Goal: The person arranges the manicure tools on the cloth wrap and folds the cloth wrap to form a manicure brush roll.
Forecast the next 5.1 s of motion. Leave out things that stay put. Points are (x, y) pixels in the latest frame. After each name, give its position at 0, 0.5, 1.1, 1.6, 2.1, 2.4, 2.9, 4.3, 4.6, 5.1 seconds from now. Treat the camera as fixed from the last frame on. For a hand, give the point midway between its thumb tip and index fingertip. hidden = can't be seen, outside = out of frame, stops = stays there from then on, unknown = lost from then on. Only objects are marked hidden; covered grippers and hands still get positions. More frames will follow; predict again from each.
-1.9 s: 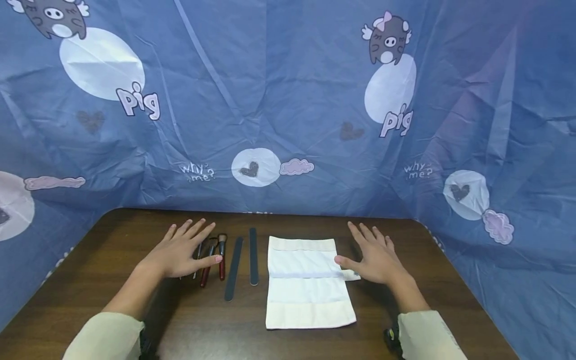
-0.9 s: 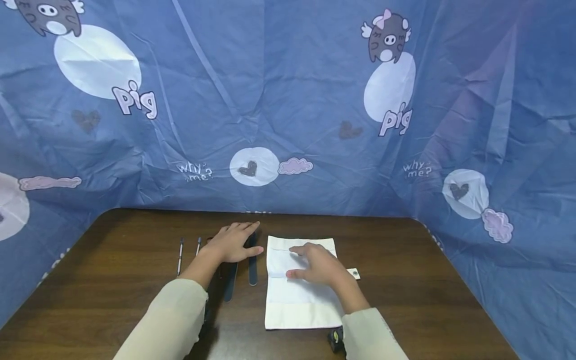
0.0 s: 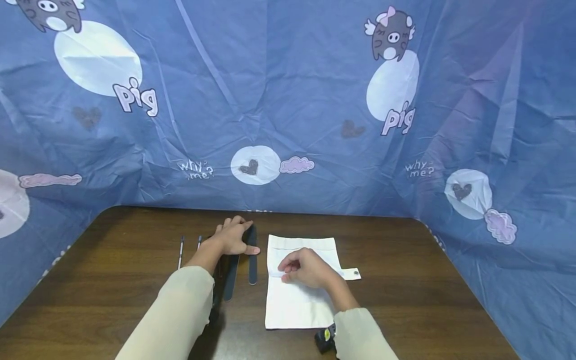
dark nail file: (253, 257) (253, 256) (256, 251) (260, 235) (268, 238) (271, 241) (274, 249) (274, 267) (274, 270) (274, 275)
left hand: (256, 232) (256, 233) (260, 220) (257, 203) (260, 208) (265, 214) (270, 219) (272, 237) (272, 242) (270, 250)

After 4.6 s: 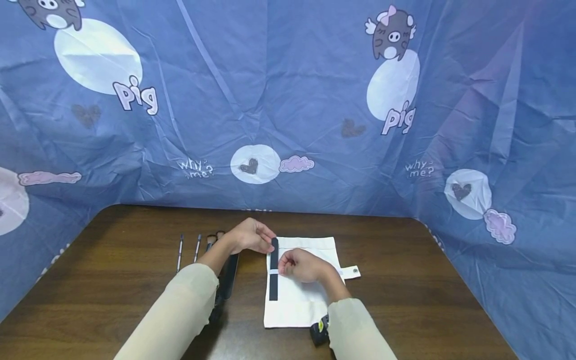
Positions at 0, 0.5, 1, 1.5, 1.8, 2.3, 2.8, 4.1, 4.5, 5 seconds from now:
dark nail file: (232, 267) (232, 267) (232, 267) (232, 267) (232, 267) (232, 267) (231, 266) (276, 235) (281, 233) (287, 247)
left hand: (271, 241) (270, 249) (262, 236) (239, 227) (237, 234) (240, 241) (239, 240) (269, 203) (273, 202) (282, 215)
right hand: (282, 268) (281, 267) (280, 267) (297, 264) (295, 267) (292, 271) (295, 271) (295, 267) stops

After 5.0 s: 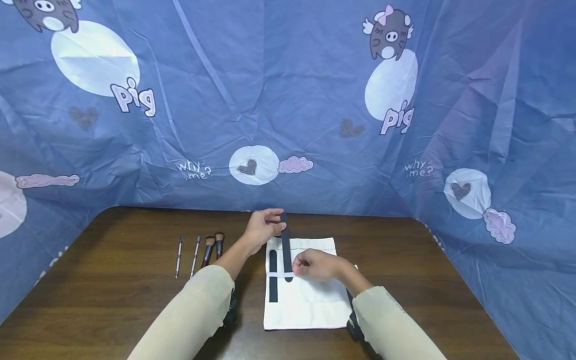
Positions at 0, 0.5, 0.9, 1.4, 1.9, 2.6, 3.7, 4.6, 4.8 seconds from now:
dark nail file: (286, 248) (287, 257) (287, 268) (288, 270) (288, 271) (288, 276) stops
left hand: (282, 216) (285, 227) (285, 236) (285, 238) (284, 241) (284, 249) (283, 248) (231, 232) (226, 234)
right hand: (294, 267) (294, 267) (294, 267) (295, 267) (293, 266) (292, 266) (307, 265) (304, 270) (304, 270)

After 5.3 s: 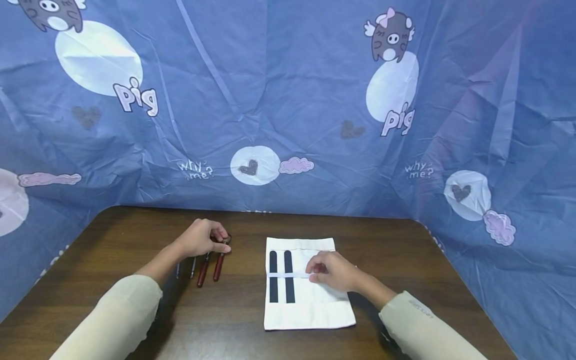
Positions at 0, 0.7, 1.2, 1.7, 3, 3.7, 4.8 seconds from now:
red-handled brush: (220, 258) (230, 261) (234, 259) (257, 247) (299, 248) (301, 262) (303, 277)
left hand: (229, 241) (248, 248) (252, 246) (269, 232) (296, 227) (298, 238) (298, 254)

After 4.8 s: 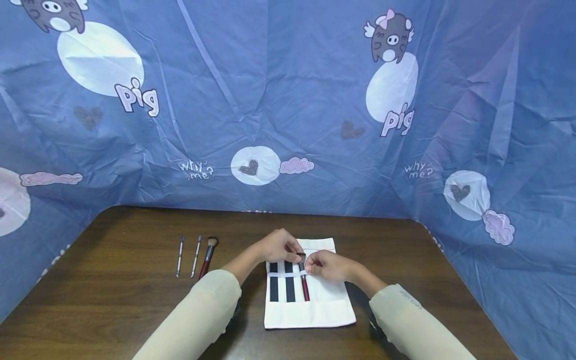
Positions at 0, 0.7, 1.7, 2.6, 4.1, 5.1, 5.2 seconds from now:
red-handled brush: (207, 261) (207, 261) (207, 261) hidden (220, 264) (267, 247) (273, 246)
left hand: (299, 254) (300, 254) (300, 255) (264, 232) (231, 250) (272, 234) (278, 234)
right hand: (305, 267) (307, 265) (315, 271) stops

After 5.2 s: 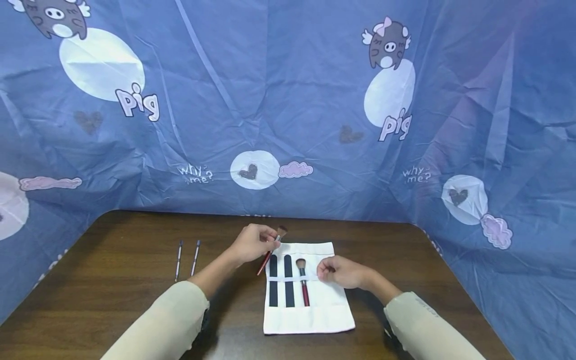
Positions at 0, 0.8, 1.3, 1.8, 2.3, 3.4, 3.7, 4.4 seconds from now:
red-handled brush: (272, 250) (304, 248) (310, 251) (313, 261) (314, 269) (316, 282) stops
left hand: (277, 237) (300, 231) (303, 232) (308, 239) (309, 247) (310, 261) stops

